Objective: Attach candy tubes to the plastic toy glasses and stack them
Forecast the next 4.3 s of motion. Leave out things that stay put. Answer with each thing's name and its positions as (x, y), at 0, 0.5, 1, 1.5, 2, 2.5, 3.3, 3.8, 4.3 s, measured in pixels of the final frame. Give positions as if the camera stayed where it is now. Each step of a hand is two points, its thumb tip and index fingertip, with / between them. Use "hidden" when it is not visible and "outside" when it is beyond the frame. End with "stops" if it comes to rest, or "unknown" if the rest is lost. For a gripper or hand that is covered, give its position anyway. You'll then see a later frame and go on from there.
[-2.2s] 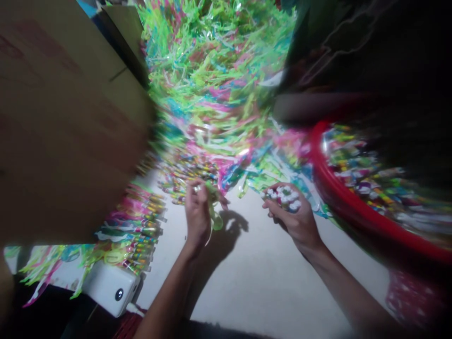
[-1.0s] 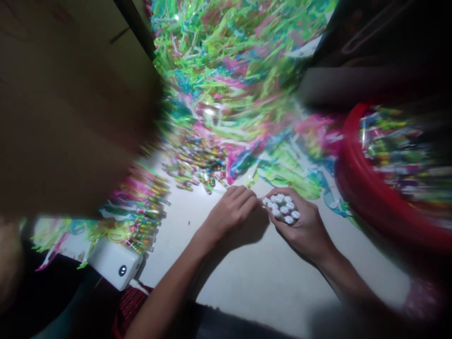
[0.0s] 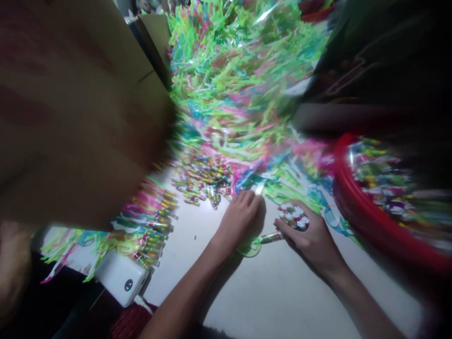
bunch of white-capped candy tubes: (293, 217) (287, 230) (291, 221) (300, 215) (300, 212) (301, 214) (287, 223) (300, 210) (286, 223)
green toy glasses: (258, 192) (256, 203) (240, 192) (258, 208) (263, 214) (260, 217) (256, 222) (254, 226) (248, 243)
left hand: (257, 209)/(261, 201) (254, 211)/(254, 210) (235, 194)/(238, 187) (262, 216)/(270, 200) (264, 217)/(271, 208) (261, 218)/(273, 208) (270, 224)/(272, 216) (255, 216)/(256, 214) (240, 197)/(247, 186)
right hand: (276, 220)/(282, 213) (268, 236)/(272, 226) (272, 224)/(276, 215) (278, 217)/(283, 208) (279, 216)/(285, 205) (276, 215)/(285, 205) (275, 230)/(275, 213) (281, 207)/(290, 203) (269, 225)/(271, 214)

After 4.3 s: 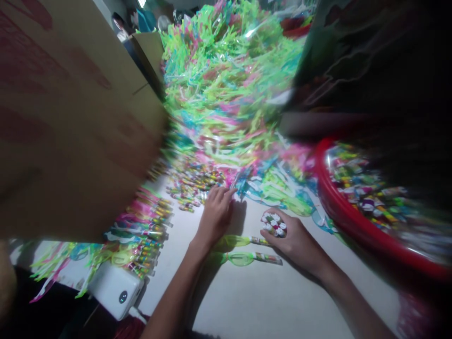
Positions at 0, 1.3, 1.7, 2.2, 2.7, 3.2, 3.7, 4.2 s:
bunch of white-capped candy tubes: (275, 224) (287, 221) (283, 224) (282, 221) (278, 219) (293, 213) (281, 215) (298, 226)
blue toy glasses: (242, 182) (246, 223) (244, 227) (243, 224) (240, 225) (239, 238) (238, 242) (238, 242)
pink toy glasses: (229, 176) (229, 176) (229, 176) (229, 176) (229, 176) (229, 176) (225, 194) (253, 212)
left hand: (232, 202)/(238, 191) (253, 225)/(257, 218) (253, 226)/(258, 221) (251, 223)/(253, 218) (247, 221)/(248, 220) (246, 223)/(248, 224) (234, 197)/(232, 187) (253, 220)/(255, 209)
right hand: (260, 227)/(261, 217) (265, 220)/(269, 214) (262, 227)/(267, 223) (264, 225)/(268, 219) (260, 222)/(268, 221) (273, 205)/(279, 210) (264, 212)/(268, 217) (276, 219)/(279, 223)

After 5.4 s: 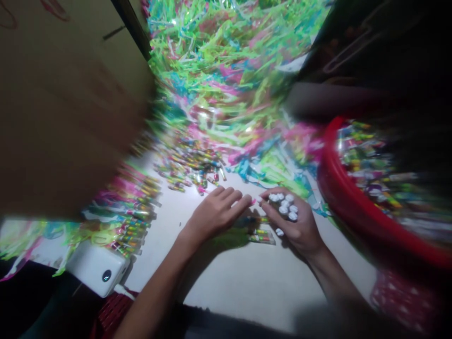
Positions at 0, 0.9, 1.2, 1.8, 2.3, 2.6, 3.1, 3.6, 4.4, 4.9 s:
bunch of white-capped candy tubes: (285, 205) (296, 197) (304, 191) (297, 190) (285, 202) (287, 201) (290, 204) (288, 206) (290, 208) (292, 207)
pink toy glasses: (249, 202) (243, 199) (243, 216) (235, 228) stops
green toy glasses: hidden hidden hidden hidden (241, 191) (233, 186) (227, 183) (222, 189) (227, 189) (228, 189)
left hand: (248, 207)/(249, 200) (248, 206)/(248, 202) (244, 216)/(246, 217) (243, 193)/(244, 202) (259, 200)/(256, 194) (255, 198)/(248, 184) (251, 195)/(240, 186) (257, 205)/(245, 197) stops
right hand: (263, 204)/(263, 200) (275, 190)/(274, 191) (286, 185)/(289, 182) (294, 194)/(292, 181) (264, 201)/(266, 183) (268, 199)/(265, 190) (266, 204)/(263, 186) (268, 204)/(262, 197) (269, 205)/(262, 199) (269, 206)/(262, 204)

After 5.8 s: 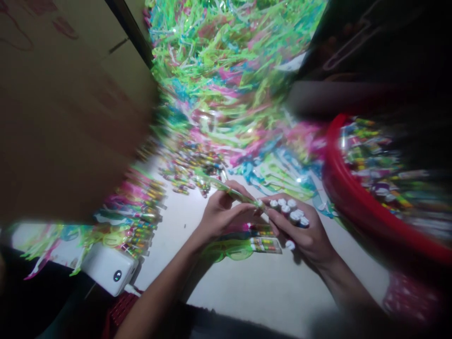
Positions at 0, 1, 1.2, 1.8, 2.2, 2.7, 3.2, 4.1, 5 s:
bunch of white-capped candy tubes: (291, 212) (303, 204) (304, 203) (300, 215) (321, 215) (331, 212) (300, 197) (295, 202) (279, 214)
green toy glasses: (227, 189) (228, 183) (230, 186) (219, 202) (215, 209) (209, 219) (214, 223) (227, 232) (227, 232)
blue toy glasses: hidden hidden hidden hidden hidden hidden hidden (255, 187) (256, 203)
left hand: (256, 206)/(248, 200) (241, 187)/(239, 181) (233, 179)/(234, 183) (262, 207)/(274, 181) (247, 198)/(269, 168) (229, 221)/(240, 213) (247, 207)/(255, 200) (252, 208)/(260, 191) (258, 224)/(253, 207)

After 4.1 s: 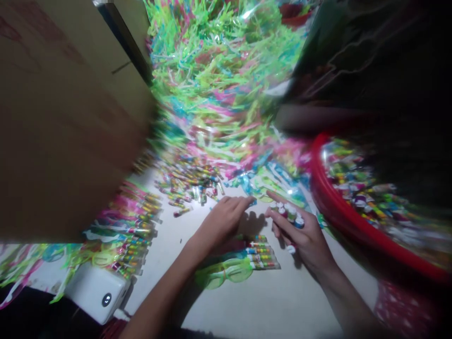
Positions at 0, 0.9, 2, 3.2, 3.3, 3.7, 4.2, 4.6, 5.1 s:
bunch of white-capped candy tubes: (287, 215) (273, 226) (285, 211) (278, 222) (281, 220) (288, 219) (286, 222) (281, 223) (278, 220)
blue toy glasses: (250, 202) (251, 217) (225, 240) (225, 240) (225, 240) (225, 240) hidden hidden hidden
green toy glasses: hidden (274, 193) (270, 192) (237, 213) (231, 212) (242, 211) (253, 215) (257, 219) (247, 214)
left hand: (247, 221)/(255, 204) (253, 236)/(248, 219) (234, 193)/(234, 205) (238, 197)/(235, 196) (235, 195)/(230, 191) (252, 214)/(250, 207) (254, 231)/(252, 212) (251, 227)/(252, 211) (243, 218)/(241, 217)
right hand: (269, 210)/(266, 196) (266, 227)/(259, 217) (285, 214)/(278, 202) (258, 223)/(252, 208) (261, 219)/(255, 203) (266, 214)/(268, 209) (266, 216)/(263, 209) (264, 218)/(261, 215) (262, 215)/(258, 214)

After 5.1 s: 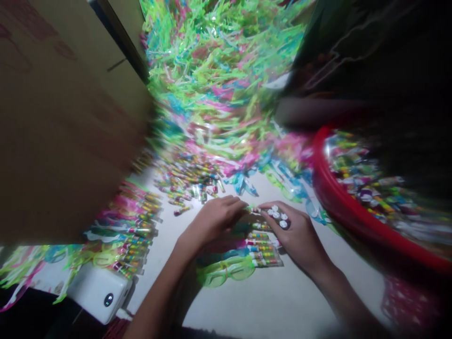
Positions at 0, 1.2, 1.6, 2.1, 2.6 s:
bunch of white-capped candy tubes: (279, 217) (288, 213) (284, 215) (278, 223) (277, 228)
green toy glasses: (248, 211) (253, 214) (257, 214) (253, 220) (252, 219)
left hand: (244, 215)/(242, 215) (252, 216)/(253, 211) (257, 230)/(253, 209) (250, 221)/(248, 212) (256, 241)/(246, 217)
right hand: (262, 212)/(258, 211) (266, 214)/(266, 203) (268, 213)/(269, 210) (264, 221)/(262, 216) (264, 228)/(258, 224)

